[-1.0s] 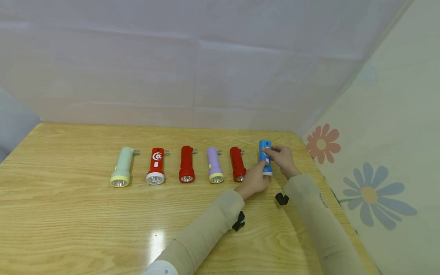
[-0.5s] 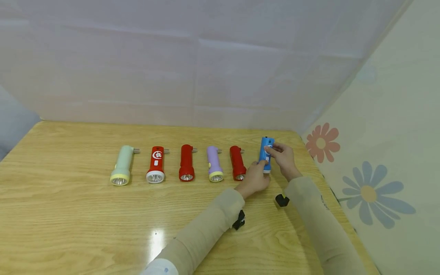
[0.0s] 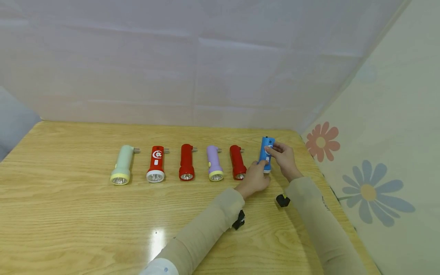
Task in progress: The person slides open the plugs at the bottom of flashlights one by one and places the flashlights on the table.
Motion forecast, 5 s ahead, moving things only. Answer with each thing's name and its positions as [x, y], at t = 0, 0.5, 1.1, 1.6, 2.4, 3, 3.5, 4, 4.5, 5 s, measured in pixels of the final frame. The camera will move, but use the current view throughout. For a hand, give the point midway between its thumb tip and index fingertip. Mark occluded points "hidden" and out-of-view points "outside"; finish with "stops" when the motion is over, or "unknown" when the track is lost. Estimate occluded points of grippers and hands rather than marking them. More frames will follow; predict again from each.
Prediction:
right hand: [273, 145] [274, 149] [275, 152] [275, 155] [282, 146] [279, 147] [278, 148] [279, 148] stops

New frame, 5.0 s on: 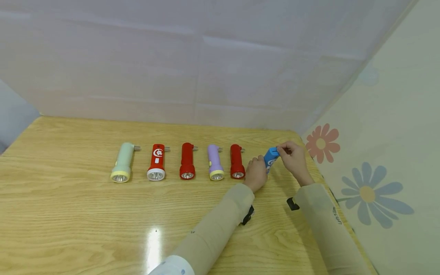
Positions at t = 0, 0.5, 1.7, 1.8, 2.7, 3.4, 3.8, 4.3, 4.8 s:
left hand: [270, 166] [270, 167] [276, 153] [276, 152] [277, 151] [275, 150] [272, 151] [268, 153] [267, 155]
right hand: [283, 148] [283, 148] [279, 167] [276, 169] [270, 168] [269, 170] [270, 171] [272, 170] [272, 166]

